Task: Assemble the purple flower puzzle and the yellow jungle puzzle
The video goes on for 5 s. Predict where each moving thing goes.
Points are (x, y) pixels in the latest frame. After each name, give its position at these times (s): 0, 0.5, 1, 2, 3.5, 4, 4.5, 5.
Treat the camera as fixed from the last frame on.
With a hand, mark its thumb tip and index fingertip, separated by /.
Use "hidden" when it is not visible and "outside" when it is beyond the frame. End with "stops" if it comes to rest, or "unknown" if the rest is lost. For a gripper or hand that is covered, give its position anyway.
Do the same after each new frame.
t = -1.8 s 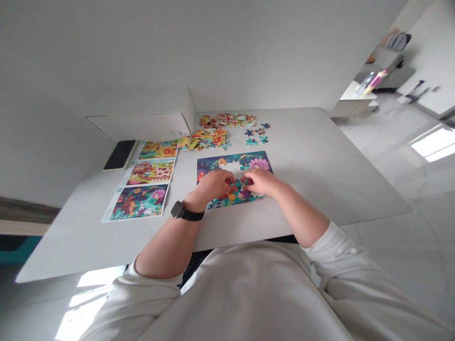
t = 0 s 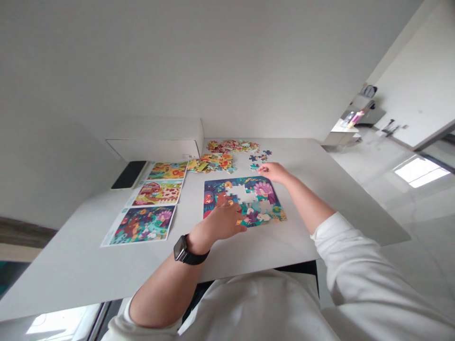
teal puzzle piece: (255, 166) (254, 168) (257, 166) (253, 188) (265, 200) stops
left hand: (246, 229)/(245, 223) (248, 229)/(247, 221) (242, 200)/(244, 203) (240, 186)/(236, 194) (254, 220)/(261, 213) (256, 225)/(265, 216) stops
right hand: (258, 174)/(256, 174) (258, 173)/(255, 167) (258, 168)/(261, 165) (253, 187)/(255, 186) (266, 205)/(267, 202) (267, 205)/(267, 203) (265, 206)/(269, 202) (264, 203)/(269, 201)

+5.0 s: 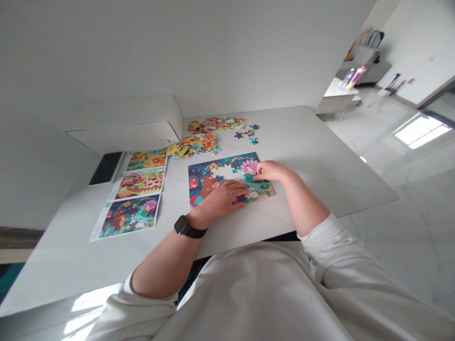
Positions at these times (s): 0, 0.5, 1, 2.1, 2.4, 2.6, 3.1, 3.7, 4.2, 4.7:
teal puzzle piece: (250, 178) (250, 179) (241, 184) stops
teal and navy puzzle piece: (254, 141) (254, 141) (254, 141) (253, 140) (254, 139) (248, 137) (236, 163) (229, 168) (227, 167) (233, 166)
left hand: (245, 204)/(251, 195) (244, 203)/(255, 192) (246, 203)/(253, 193) (222, 170)/(221, 189) (218, 169)/(224, 170) (219, 168)/(218, 160) (217, 164)/(210, 159) (226, 167)/(222, 168) (225, 166)/(219, 171) (228, 169)/(225, 174)
right hand: (253, 181)/(258, 178) (257, 185)/(258, 179) (259, 185)/(257, 180) (255, 146)/(256, 142) (252, 142)/(259, 138) (246, 137)/(254, 134) (236, 157)/(241, 157) (230, 168)/(235, 165) (230, 169)/(233, 167) (235, 162)/(235, 164)

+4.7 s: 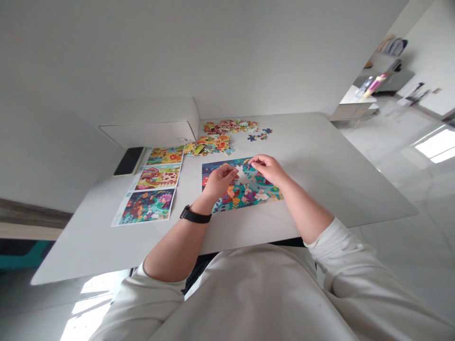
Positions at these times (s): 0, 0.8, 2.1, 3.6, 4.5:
left hand: (241, 169)/(237, 174) (242, 175)/(240, 178) (244, 193)/(250, 184) (248, 193)/(252, 183) (240, 175)/(243, 178)
right hand: (248, 163)/(247, 165) (245, 172)/(246, 167) (252, 175)/(249, 172) (254, 186)/(257, 189) (269, 159)/(265, 157)

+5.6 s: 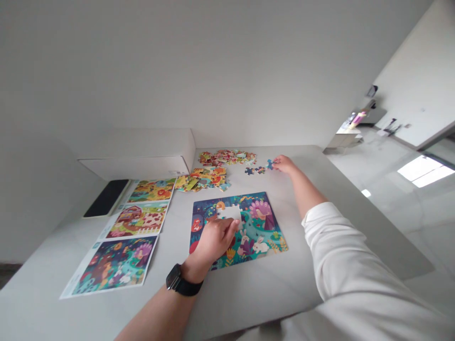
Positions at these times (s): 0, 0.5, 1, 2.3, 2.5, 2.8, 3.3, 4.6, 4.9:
dark blue puzzle piece: (270, 165) (253, 196) (235, 211) (235, 216) (234, 218) (235, 219) (234, 222) (239, 221) (239, 221)
left hand: (237, 221)/(234, 235) (231, 212)/(231, 209) (233, 212)/(230, 207) (233, 213)/(229, 212) (233, 214)/(229, 215) (229, 217)/(229, 219) (229, 220)/(231, 220) (232, 228)/(237, 218) (237, 235)/(242, 226)
right hand: (268, 168)/(271, 164) (254, 198)/(257, 191) (237, 212)/(237, 208) (237, 213)/(239, 211) (236, 215)/(238, 210) (239, 218)/(238, 212) (239, 220)/(237, 216) (248, 213)/(242, 210) (249, 219)/(239, 219)

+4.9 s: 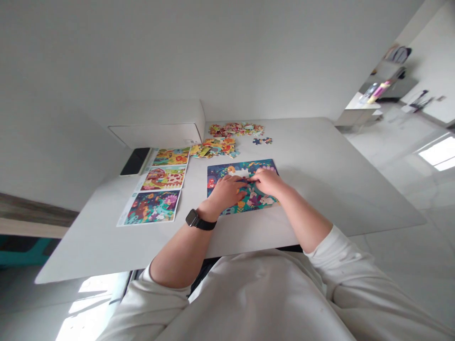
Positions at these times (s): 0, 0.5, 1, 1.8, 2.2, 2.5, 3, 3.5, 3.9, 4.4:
navy and orange puzzle piece: (267, 140) (267, 140) (267, 140) (266, 138) (255, 143) (241, 167) (241, 168) (231, 164) (232, 165) (237, 165)
left hand: (245, 192)/(249, 186) (245, 209)/(248, 186) (242, 192)/(244, 191) (236, 176)/(239, 180) (236, 169)/(234, 166) (242, 170)/(236, 171) (241, 171)/(234, 174) (230, 161)/(225, 170) (229, 162)/(225, 171) (236, 166)/(229, 175)
right hand: (255, 181)/(246, 182) (255, 182)/(246, 181) (275, 150)/(273, 147) (265, 140)/(270, 136) (254, 144)/(258, 140) (241, 168)/(244, 164) (244, 168)/(244, 167) (257, 153)/(255, 153) (253, 163)/(250, 159) (244, 172)/(239, 167)

